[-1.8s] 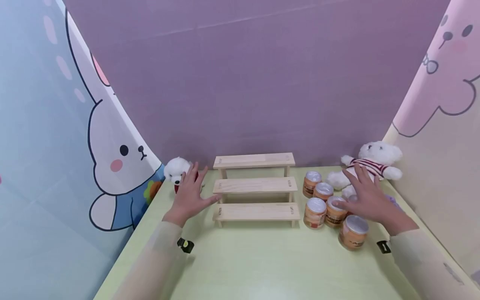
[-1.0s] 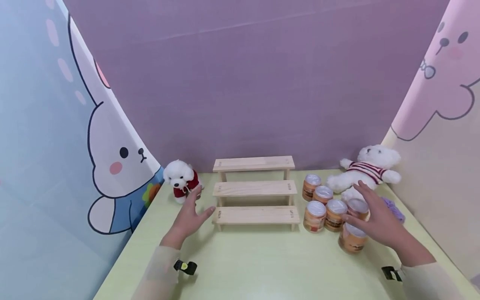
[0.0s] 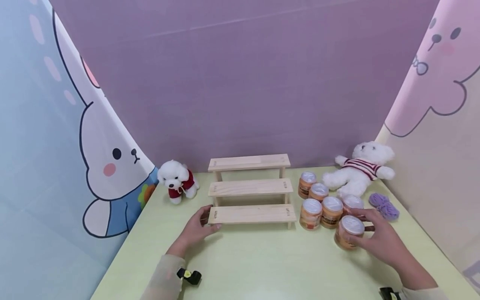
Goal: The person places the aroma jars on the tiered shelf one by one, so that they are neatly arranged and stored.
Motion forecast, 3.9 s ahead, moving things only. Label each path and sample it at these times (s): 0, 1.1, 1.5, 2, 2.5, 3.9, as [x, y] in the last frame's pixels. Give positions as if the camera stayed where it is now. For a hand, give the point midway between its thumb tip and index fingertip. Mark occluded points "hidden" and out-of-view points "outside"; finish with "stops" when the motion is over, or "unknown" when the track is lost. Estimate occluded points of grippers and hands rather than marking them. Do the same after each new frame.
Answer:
orange aroma jar: [349, 232] [349, 220] [342, 194] [329, 181] [326, 174] [268, 154]
right hand: [346, 224] [347, 216] [339, 191] [325, 179] [322, 166] [264, 148]

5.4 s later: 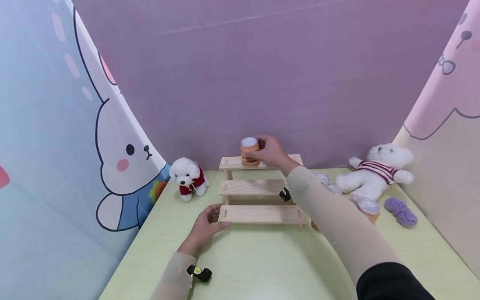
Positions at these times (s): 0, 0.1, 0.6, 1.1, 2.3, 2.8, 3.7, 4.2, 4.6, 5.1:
right hand: [247, 147] [246, 147] [243, 146] [243, 145] [262, 151] [278, 165] [323, 183] [353, 191] [365, 198] [366, 206]

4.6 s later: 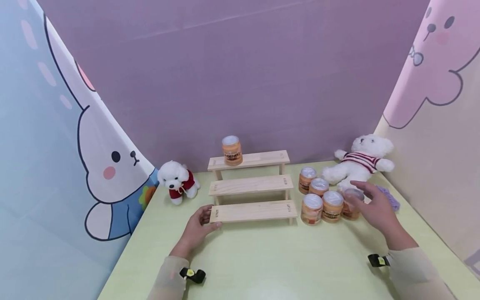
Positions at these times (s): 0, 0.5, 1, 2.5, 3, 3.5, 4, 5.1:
orange aroma jar: [353, 204] [353, 204] [354, 205] [361, 192] [351, 180] [339, 176] [334, 175] [314, 167]
right hand: [349, 189] [351, 197] [352, 199] [359, 186] [347, 174] [332, 166] [321, 167] [308, 156]

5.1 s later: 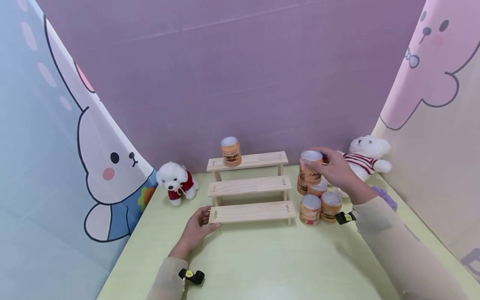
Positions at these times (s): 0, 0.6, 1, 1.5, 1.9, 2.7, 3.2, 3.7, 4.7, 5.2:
orange aroma jar: [311, 167] [293, 156] [281, 150] [269, 147] [266, 147] [262, 148] stops
right hand: [306, 157] [289, 148] [276, 142] [264, 140] [261, 141] [260, 142] [260, 142] [263, 141] [293, 160] [312, 174]

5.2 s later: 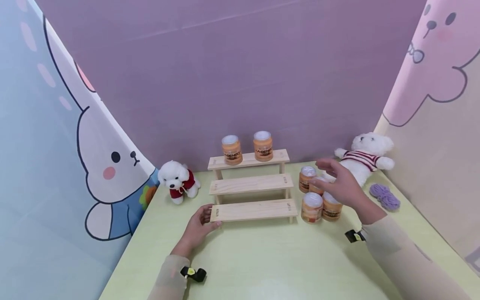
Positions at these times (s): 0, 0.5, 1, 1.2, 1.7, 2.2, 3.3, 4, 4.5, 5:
orange aroma jar: [332, 207] [332, 207] [332, 207] [333, 205] [333, 205] [333, 205] [336, 202] [344, 192] [342, 181] [329, 172]
right hand: [313, 172] [329, 184] [333, 196] [333, 198] [333, 201] [333, 202] [336, 199] [346, 188] [342, 177] [328, 170]

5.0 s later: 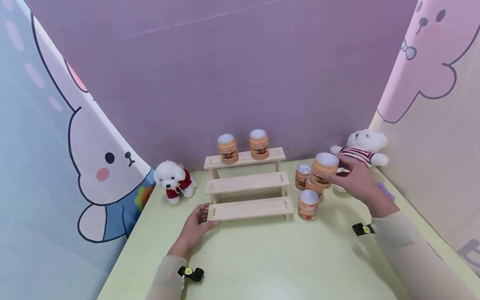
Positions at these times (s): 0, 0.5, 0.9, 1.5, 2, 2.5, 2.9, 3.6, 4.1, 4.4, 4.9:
orange aroma jar: [325, 170] [311, 168] [301, 165] [278, 166] [262, 170] [249, 173] [241, 175] [233, 174] stops
right hand: [324, 167] [311, 164] [301, 162] [277, 161] [260, 166] [247, 170] [239, 172] [231, 171] stops

